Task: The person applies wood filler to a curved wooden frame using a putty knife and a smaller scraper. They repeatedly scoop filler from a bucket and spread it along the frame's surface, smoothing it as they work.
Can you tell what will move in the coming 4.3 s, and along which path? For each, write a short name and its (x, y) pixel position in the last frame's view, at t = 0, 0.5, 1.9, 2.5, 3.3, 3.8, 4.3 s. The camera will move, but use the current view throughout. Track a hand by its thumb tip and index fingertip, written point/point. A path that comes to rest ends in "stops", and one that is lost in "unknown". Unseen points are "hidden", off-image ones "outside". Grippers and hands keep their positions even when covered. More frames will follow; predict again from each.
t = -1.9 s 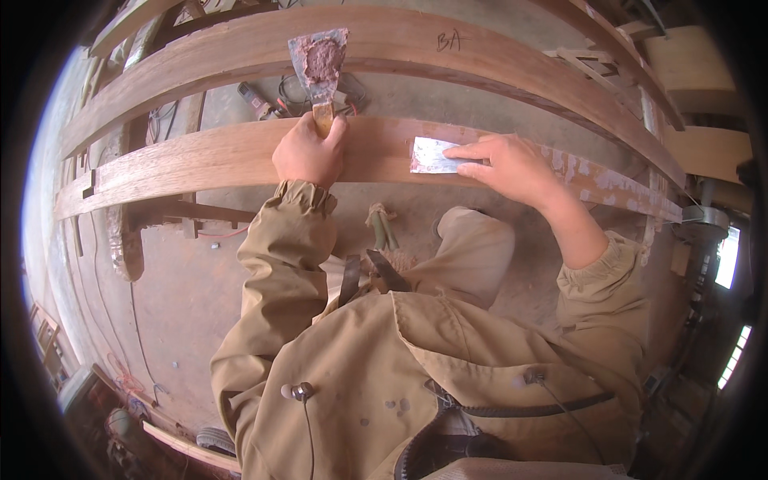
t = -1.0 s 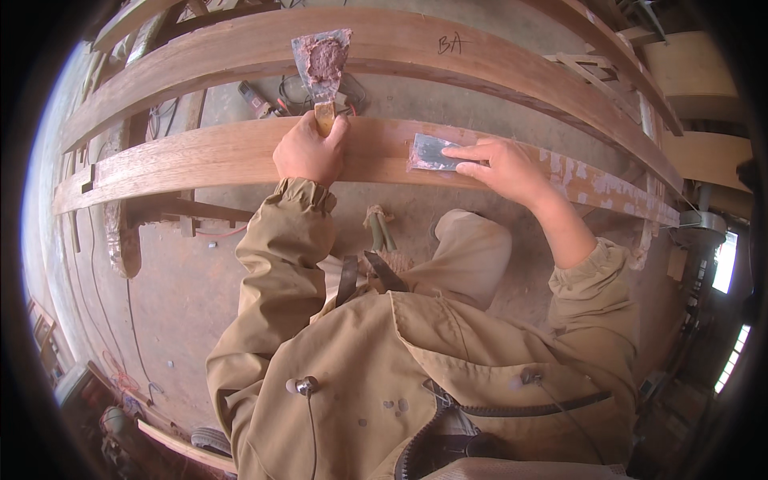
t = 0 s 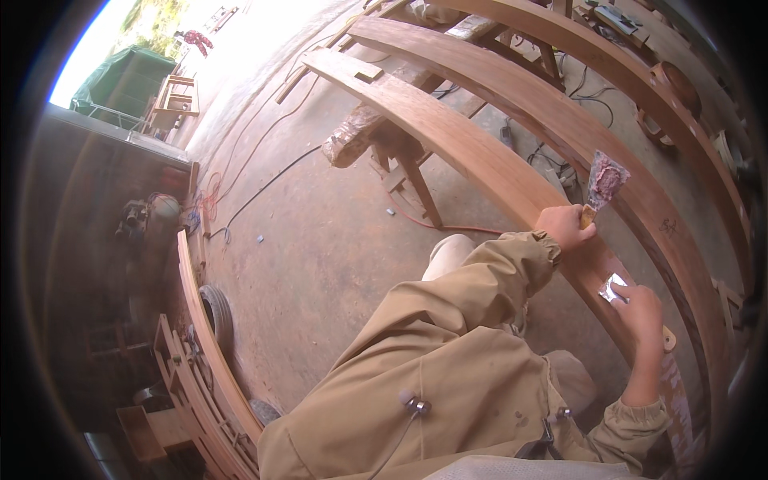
wide putty knife loaded with pink filler: (600, 192) (589, 183) (594, 186) (595, 185) (556, 149) (478, 99) (479, 99)
narrow metal scraper with wooden handle: (620, 294) (652, 339) (616, 348) (628, 362) (588, 313) (601, 297) (603, 301)
left hand: (592, 226)/(579, 219) (589, 217)/(571, 212) (590, 222)/(574, 217) (591, 222)/(575, 218) (553, 182)/(546, 180) (496, 128)/(486, 140) (499, 133)/(484, 132)
right hand: (619, 304)/(618, 289) (641, 348)/(654, 326) (610, 339)/(622, 329) (628, 347)/(630, 351) (576, 326)/(586, 300) (601, 316)/(595, 287) (600, 320)/(597, 290)

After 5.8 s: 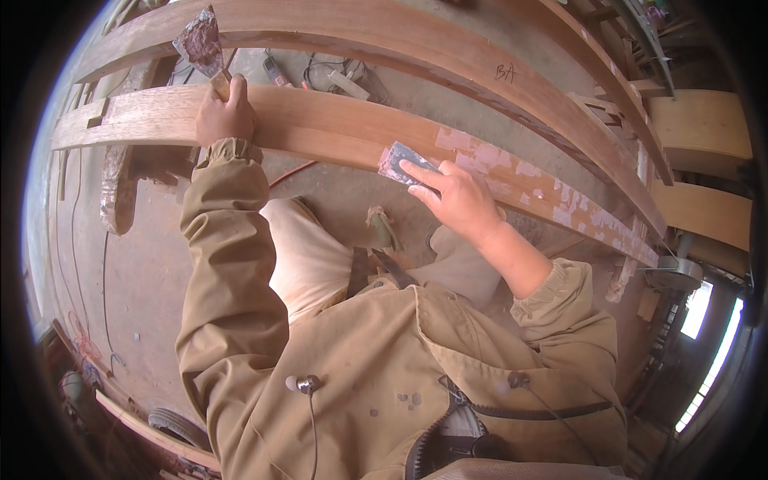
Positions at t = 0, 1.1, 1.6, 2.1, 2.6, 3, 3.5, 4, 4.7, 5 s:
narrow metal scraper with wooden handle: (418, 173) (433, 161) (426, 159) (434, 131) (436, 126) (411, 122) (408, 117) (431, 122) (369, 136) (374, 139)
right hand: (418, 193)/(408, 168) (432, 182)/(421, 158) (432, 178)/(419, 159) (433, 146)/(424, 126) (441, 137)/(432, 122) (415, 139)/(406, 120) (413, 128)/(404, 118) (434, 128)/(421, 123) (375, 153)/(363, 136) (372, 151)/(366, 137)

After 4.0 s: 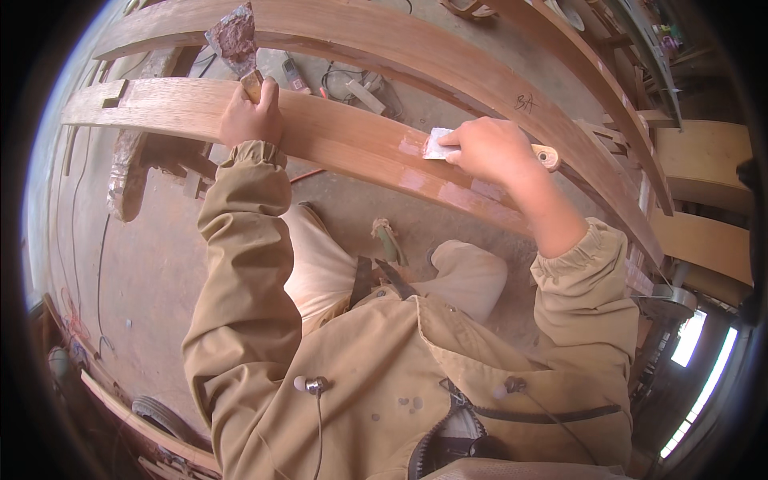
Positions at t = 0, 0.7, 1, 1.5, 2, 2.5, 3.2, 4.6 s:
wide putty knife loaded with pink filler: (241, 54) (245, 55) (245, 56) (250, 54) (267, 50) (327, 197) (219, 120) (176, 59)
narrow metal scraper with wooden handle: (451, 146) (392, 155) (397, 159) (412, 154) (386, 173) (381, 162) (418, 119) (394, 111)
left hand: (271, 76)/(258, 88) (274, 76)/(261, 87) (272, 79)/(263, 91) (277, 74)/(268, 88) (291, 74)/(278, 83) (336, 249)/(333, 242) (243, 153)/(244, 154) (201, 75)/(199, 85)
right hand: (455, 153)/(441, 146) (396, 172)/(385, 154) (395, 170)/(388, 155) (416, 167)/(409, 149) (383, 187)/(381, 159) (384, 184)/(376, 145) (412, 134)/(414, 110) (405, 119)/(394, 111)

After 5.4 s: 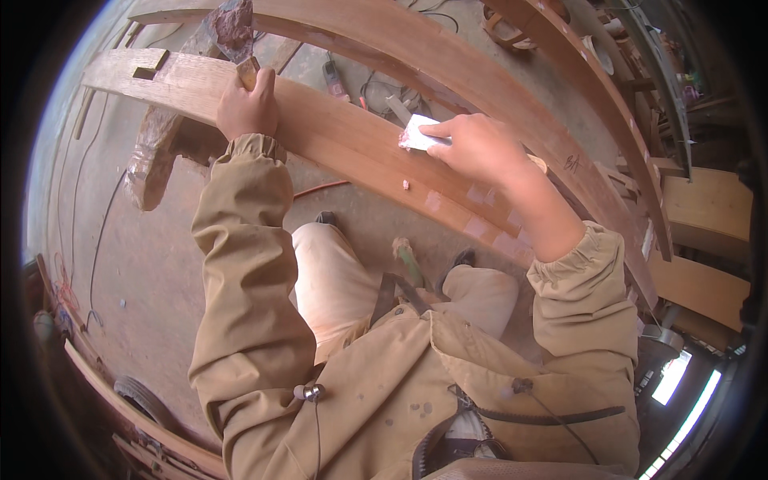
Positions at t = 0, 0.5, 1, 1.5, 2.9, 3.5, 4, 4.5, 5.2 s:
narrow metal scraper with wooden handle: (432, 137) (434, 164) (446, 157) (425, 184) (397, 173) (412, 140) (403, 141) (388, 137) (429, 151)
right hand: (436, 150)/(429, 135) (439, 180)/(429, 161) (452, 169)/(443, 154) (431, 204)/(419, 182) (400, 192)/(392, 171) (415, 153)/(405, 137) (403, 153)/(394, 135) (395, 148)/(386, 134) (433, 157)/(425, 147)

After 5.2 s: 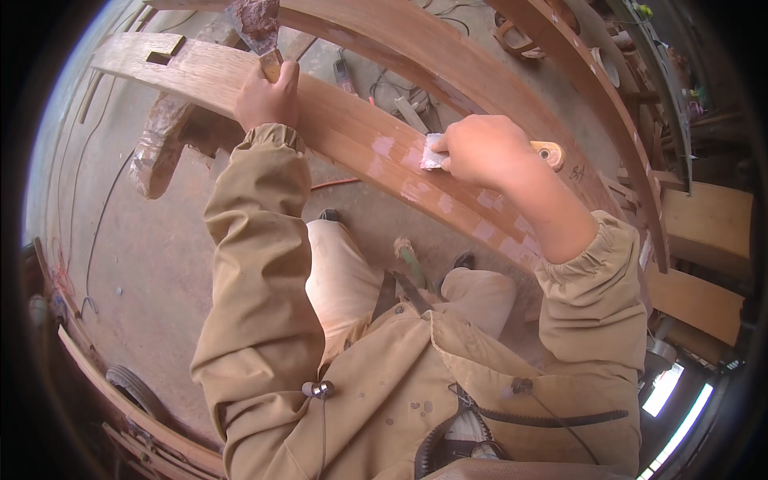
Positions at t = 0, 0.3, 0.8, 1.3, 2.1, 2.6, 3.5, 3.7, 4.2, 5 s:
narrow metal scraper with wooden handle: (445, 152) (422, 123) (428, 131) (431, 126) (389, 116) (376, 105) (394, 165) (398, 158) (398, 168) (396, 179)
right hand: (449, 159)/(441, 148) (426, 137)/(417, 123) (432, 146)/(424, 130) (434, 135)/(426, 121) (390, 135)/(383, 118) (386, 112)/(379, 102) (397, 183)/(389, 164) (402, 175)/(391, 157) (404, 184)/(393, 165) (398, 199)/(380, 172)

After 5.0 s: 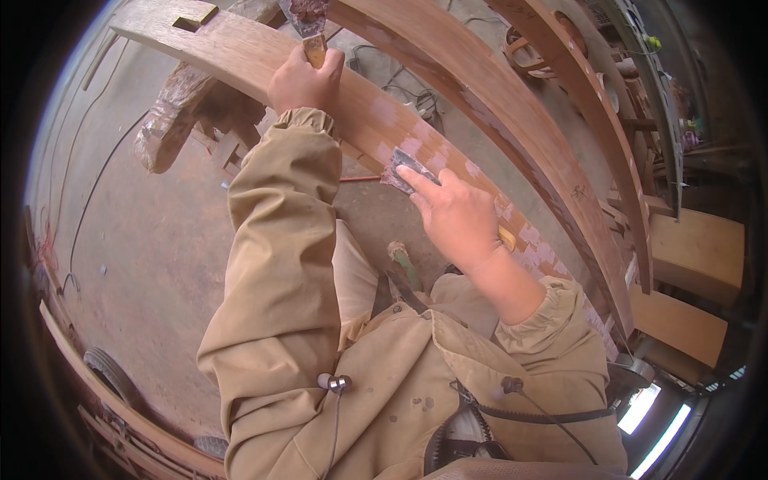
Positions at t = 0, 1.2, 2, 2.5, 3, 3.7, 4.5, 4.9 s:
wide putty knife loaded with pink filler: (310, 23) (314, 23) (291, 14) (295, 14) stops
narrow metal scraper with wooden handle: (419, 180) (492, 219) (465, 211) (473, 208) (477, 239) (471, 231) (475, 243) (439, 208)
left hand: (331, 46)/(315, 57) (332, 49)/(317, 55) (303, 53)/(302, 48) (317, 45)/(300, 49) (324, 48)/(305, 54) (313, 52)/(307, 50) (326, 53)/(304, 54) (323, 49)/(305, 54)
right hand: (418, 200)/(404, 172) (489, 234)/(483, 213) (461, 227)/(462, 198) (473, 221)/(463, 198) (474, 251)/(473, 221) (463, 241)/(466, 207) (466, 247)/(457, 217) (434, 219)/(431, 185)

